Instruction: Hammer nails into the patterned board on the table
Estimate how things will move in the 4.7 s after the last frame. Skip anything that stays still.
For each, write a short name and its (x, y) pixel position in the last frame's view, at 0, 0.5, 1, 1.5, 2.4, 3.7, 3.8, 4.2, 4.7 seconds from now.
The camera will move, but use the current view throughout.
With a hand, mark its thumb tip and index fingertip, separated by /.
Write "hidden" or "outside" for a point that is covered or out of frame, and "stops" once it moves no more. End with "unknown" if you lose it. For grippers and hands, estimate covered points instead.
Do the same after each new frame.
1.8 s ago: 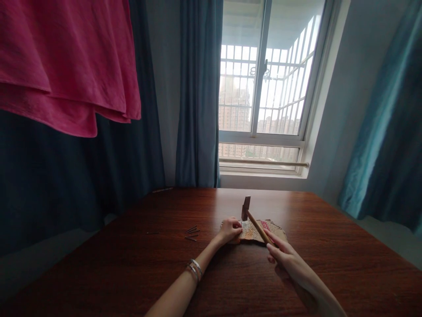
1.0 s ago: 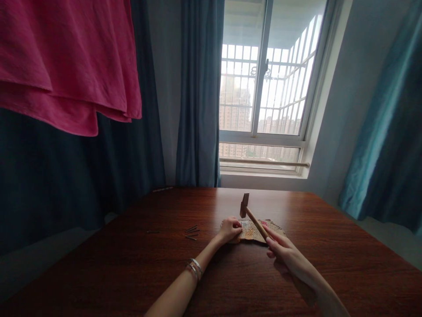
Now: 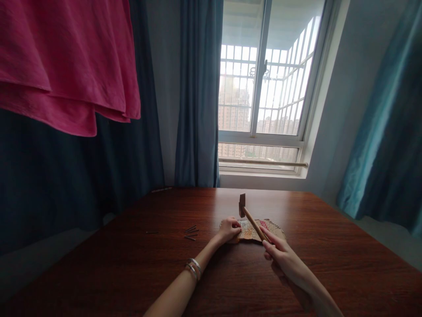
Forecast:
small metal nail: (241, 227) (240, 228) (148, 233) stops

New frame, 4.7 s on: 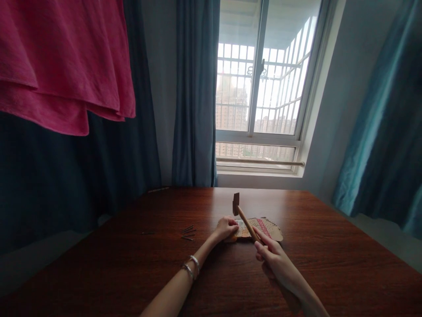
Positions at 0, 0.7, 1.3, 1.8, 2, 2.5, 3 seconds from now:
wooden-handled hammer: (247, 224) (248, 224) (247, 227) (264, 226) (281, 231) (307, 247) (303, 249)
left hand: (239, 227)/(238, 229) (238, 227)/(237, 229) (238, 227)/(237, 229) (236, 229)/(239, 226) (234, 228)/(238, 216) (237, 243)/(235, 217) (234, 242)/(232, 217)
right hand: (255, 242)/(254, 229) (256, 242)/(255, 228) (257, 244)/(255, 231) (269, 243)/(270, 230) (285, 247)/(287, 235) (312, 262)/(310, 253) (312, 267)/(309, 258)

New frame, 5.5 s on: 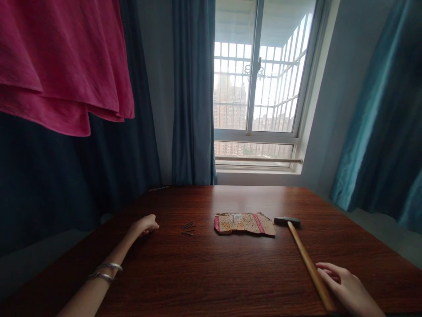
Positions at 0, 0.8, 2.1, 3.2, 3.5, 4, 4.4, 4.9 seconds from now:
small metal nail: (157, 228) (214, 206) (234, 217) stops
left hand: (159, 229)/(154, 226) (214, 210)/(213, 211) (229, 222)/(234, 211) (228, 222)/(233, 212) (228, 222)/(233, 212) (230, 221)/(233, 212) (234, 221)/(235, 216) (233, 221)/(235, 216)
right hand: (321, 270)/(315, 269) (251, 223)/(248, 223) (237, 214)/(235, 217) (236, 217)/(234, 217) stops

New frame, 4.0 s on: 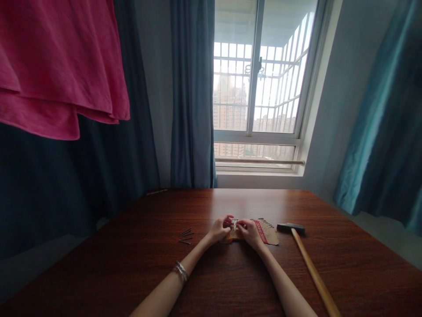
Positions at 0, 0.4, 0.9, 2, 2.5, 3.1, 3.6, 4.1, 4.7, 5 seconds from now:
wooden-handled hammer: (305, 256) (305, 256) (305, 256) (305, 256) (305, 256) (305, 256) (305, 256) (305, 256) (304, 249) (304, 238)
left hand: (230, 229)/(234, 219) (235, 229)/(236, 223) (234, 229)/(236, 223) (237, 224)/(237, 223) stops
right hand: (238, 224)/(235, 226) (238, 226)/(234, 227) (239, 226)/(236, 228) (238, 226)/(236, 228) (238, 225)/(236, 227) (238, 226)/(236, 229) (238, 226)/(236, 229) (284, 234)/(283, 228) (309, 263)/(308, 267) (303, 246)/(302, 249)

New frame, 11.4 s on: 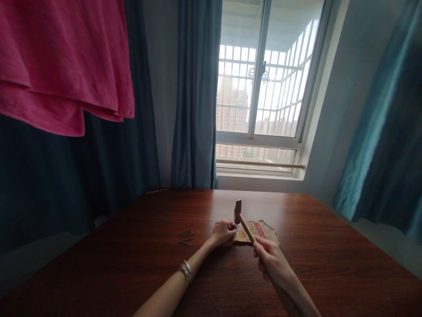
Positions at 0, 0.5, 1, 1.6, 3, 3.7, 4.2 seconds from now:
right hand: (253, 241)/(252, 247) (254, 240)/(252, 245) (254, 240)/(251, 242) (254, 242)/(249, 240) (253, 244)/(248, 241) (254, 242)/(249, 239) (254, 241)/(250, 234)

